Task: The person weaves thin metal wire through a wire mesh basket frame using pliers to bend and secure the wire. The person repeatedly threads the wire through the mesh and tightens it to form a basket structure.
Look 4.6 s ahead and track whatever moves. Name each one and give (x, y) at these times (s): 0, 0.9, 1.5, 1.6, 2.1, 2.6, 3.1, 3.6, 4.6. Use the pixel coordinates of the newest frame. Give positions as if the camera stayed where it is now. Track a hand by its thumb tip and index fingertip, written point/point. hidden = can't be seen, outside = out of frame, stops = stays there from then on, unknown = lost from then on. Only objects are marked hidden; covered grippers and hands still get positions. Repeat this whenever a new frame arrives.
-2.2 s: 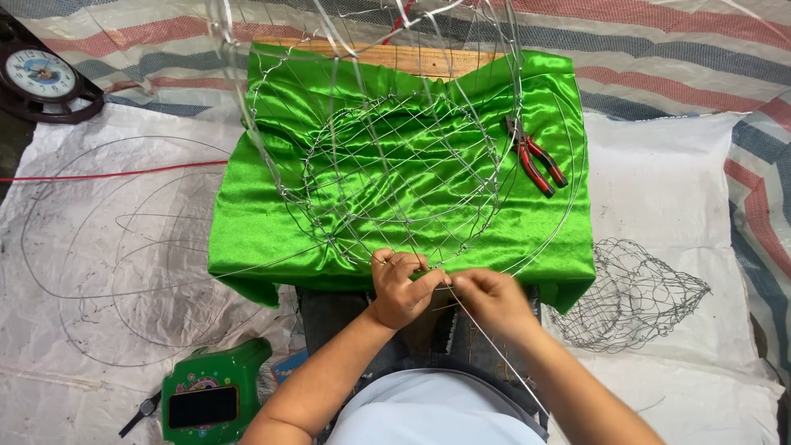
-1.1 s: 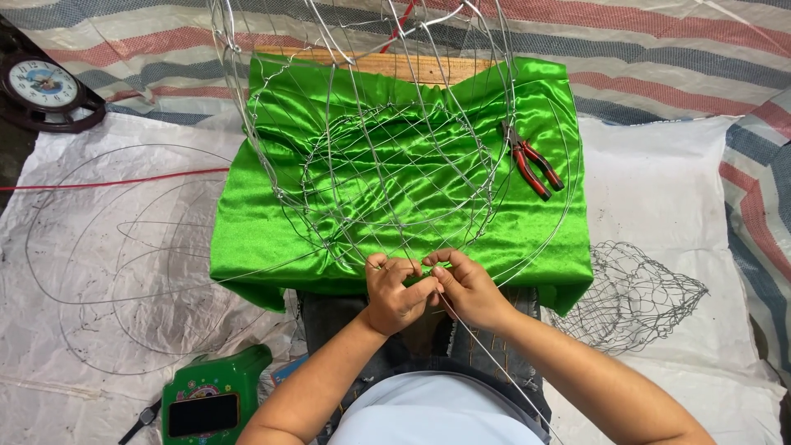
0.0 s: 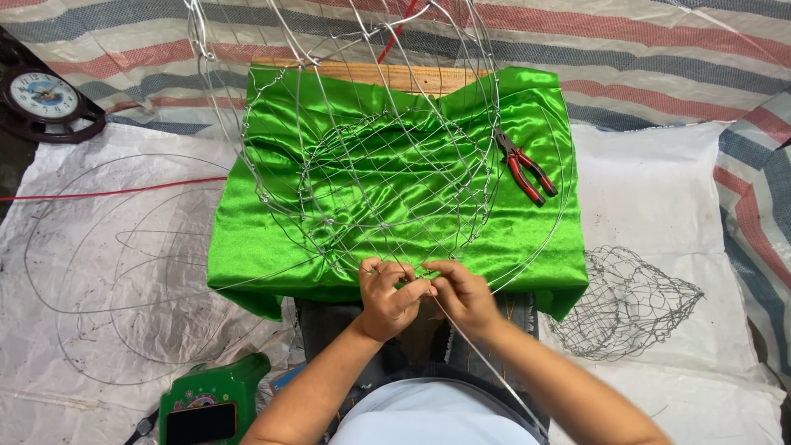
red-handled pliers: (522, 166) (531, 156) (473, 298) (471, 297) (466, 300) (468, 291) (470, 285) (462, 283) (470, 298)
large wire basket frame: (368, 130) (377, 130) (383, 135) (385, 135) (383, 134) (371, 135) (367, 133) (388, 137) (381, 138)
long thin wire strand: (487, 363) (492, 356) (487, 360) (486, 358) (485, 362) (469, 373) (469, 370) (479, 361) (475, 368)
left hand: (427, 280)/(434, 285) (432, 284)/(429, 285) (432, 292)/(428, 291) stops
right hand: (435, 282)/(426, 268) (540, 183)/(538, 171) (485, 305)/(463, 310) (484, 303)/(466, 311) (480, 311)/(461, 317) (478, 309)/(486, 314) (476, 294)/(467, 282) (493, 287)/(472, 264) (479, 323)/(461, 281)

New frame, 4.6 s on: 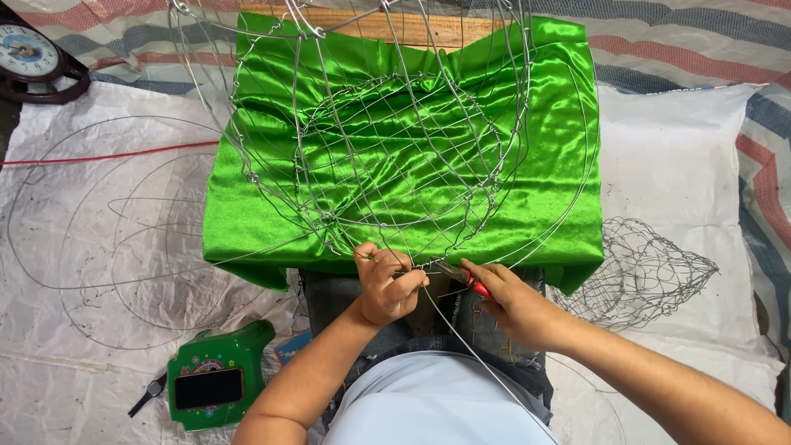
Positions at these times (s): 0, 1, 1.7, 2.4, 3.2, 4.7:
red-handled pliers: (475, 284) (470, 287) (476, 281) (554, 180) (549, 207) (549, 207)
large wire basket frame: (381, 109) (381, 107) (384, 106) (385, 104) (393, 96) (393, 62)
long thin wire strand: (477, 356) (479, 353) (478, 354) (499, 337) (493, 313) (386, 74)
left hand: (428, 278)/(426, 278) (430, 275)/(428, 277) (431, 276)/(427, 278) (432, 268)/(429, 268) (440, 261)/(439, 258) (427, 257)/(422, 253)
right hand: (482, 306)/(465, 263) (472, 313)/(462, 282) (485, 288)/(481, 277) (548, 188)/(573, 166) (537, 361)/(498, 338) (407, 190)/(451, 189)

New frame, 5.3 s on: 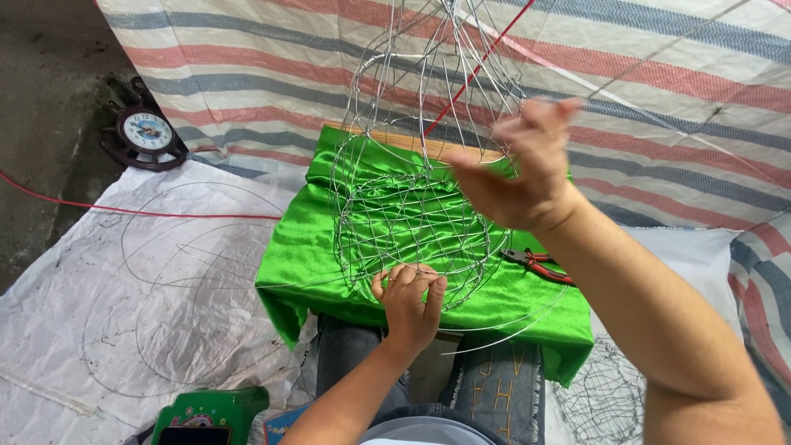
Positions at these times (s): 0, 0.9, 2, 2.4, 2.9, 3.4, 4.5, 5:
long thin wire strand: (599, 89) outside (447, 45) (446, 49) (442, 97) (752, 228) (509, 426) (447, 354)
left hand: (447, 277)/(439, 289) (448, 275)/(441, 293) (444, 280)/(438, 297) (445, 282)/(439, 298) (444, 282)/(440, 293) (464, 322)/(458, 306) (499, 415)/(473, 398) outside/(493, 431)
right hand: (457, 156)/(496, 140) outside (441, 48)/(451, 6) (445, 45)/(457, 42) (447, 39)/outside (706, 239)/(657, 245) (611, 363)/(617, 312) (539, 352)/(524, 303)

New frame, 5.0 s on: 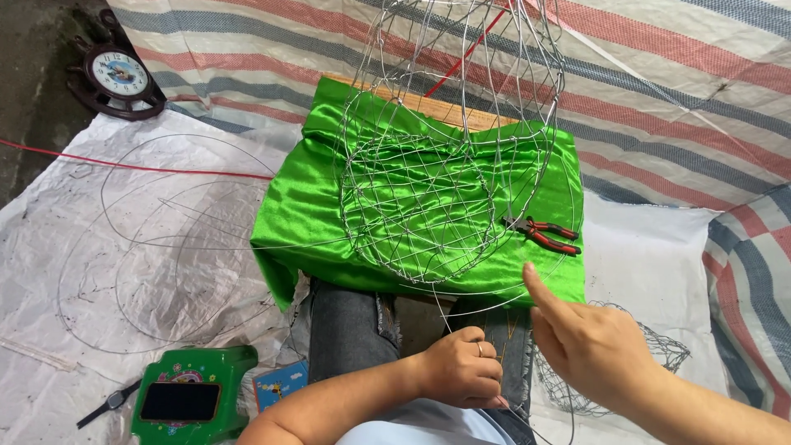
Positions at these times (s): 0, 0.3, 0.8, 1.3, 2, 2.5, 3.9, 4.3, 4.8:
large wire basket frame: (445, 133) (446, 137) (446, 138) (445, 138) (443, 144) (436, 144) (431, 149) (434, 143) (432, 149)
long thin wire strand: (445, 319) (448, 325) (494, 315) (476, 305) (456, 303) (429, 305) (465, 311) (461, 315) (472, 363)
left hand: (510, 407)/(484, 391) (514, 419)/(489, 394) (497, 374)/(466, 377) (486, 365)/(460, 373) (475, 357)/(458, 363) (452, 360)/(445, 364) (457, 288)/(469, 266) (441, 267)/(442, 271) (444, 258)/(427, 227)
right hand: (537, 319)/(527, 271) (521, 310)/(506, 264) (482, 235)/(469, 211) (424, 218)/(442, 175) (433, 237)/(421, 229) (424, 261)/(414, 253) (477, 341)/(466, 323) (487, 354)/(477, 331) outside/(508, 412)

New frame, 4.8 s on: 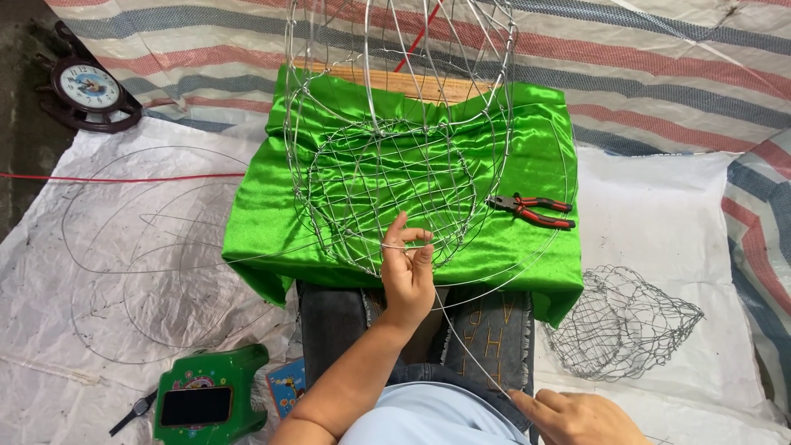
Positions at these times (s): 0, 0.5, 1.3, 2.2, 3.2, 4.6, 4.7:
large wire basket frame: (399, 130) (404, 129) (393, 121) (395, 123) (399, 130) (393, 149) (393, 146)
long thin wire strand: (470, 351) (442, 278) (526, 363) (524, 353) (666, 267) (426, 221) (424, 218)
left hand: (426, 248)/(405, 216) (442, 250)/(432, 229) (403, 224)/(419, 271) (404, 230)/(413, 263) (438, 239)/(436, 233) (450, 265)/(458, 255) (444, 269)/(456, 258)
right hand: (543, 427)/(516, 392) (435, 289)/(431, 267) (409, 265)/(407, 232) (449, 318)/(431, 282) (518, 324)/(507, 319) (444, 113)/(455, 150) (413, 115)/(432, 138)

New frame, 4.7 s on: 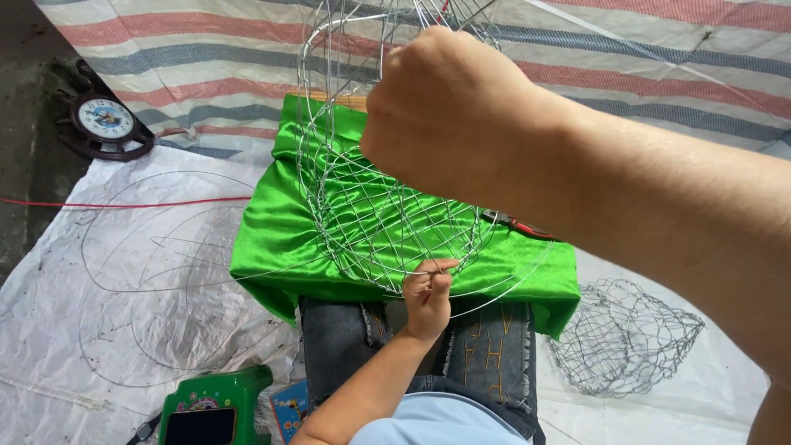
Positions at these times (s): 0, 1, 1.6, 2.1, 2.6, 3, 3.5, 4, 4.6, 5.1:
large wire basket frame: (395, 161) (395, 125) (404, 122) (409, 123) (413, 118) (420, 113) (414, 122) (409, 131) (405, 123) (407, 114)
long thin wire strand: (426, 222) outside outside outside (486, 49) (482, 75) (477, 205) (449, 229) stops
left hand: (447, 277)/(458, 267) (339, 195)/(316, 165) (341, 189)/(330, 158) (361, 198)/(354, 196) (456, 221)/(452, 203) (444, 204)/(434, 202) (458, 212)/(455, 211) (449, 217)/(437, 224) (445, 230)/(443, 226) (441, 226)/(438, 217)
right hand: (414, 130)/(431, 150) outside outside (518, 5)/outside (483, 1)/outside (486, 19)/outside (518, 183)/(511, 174) (446, 235)/(440, 239) (453, 229)/(438, 238) (450, 230)/(435, 238)

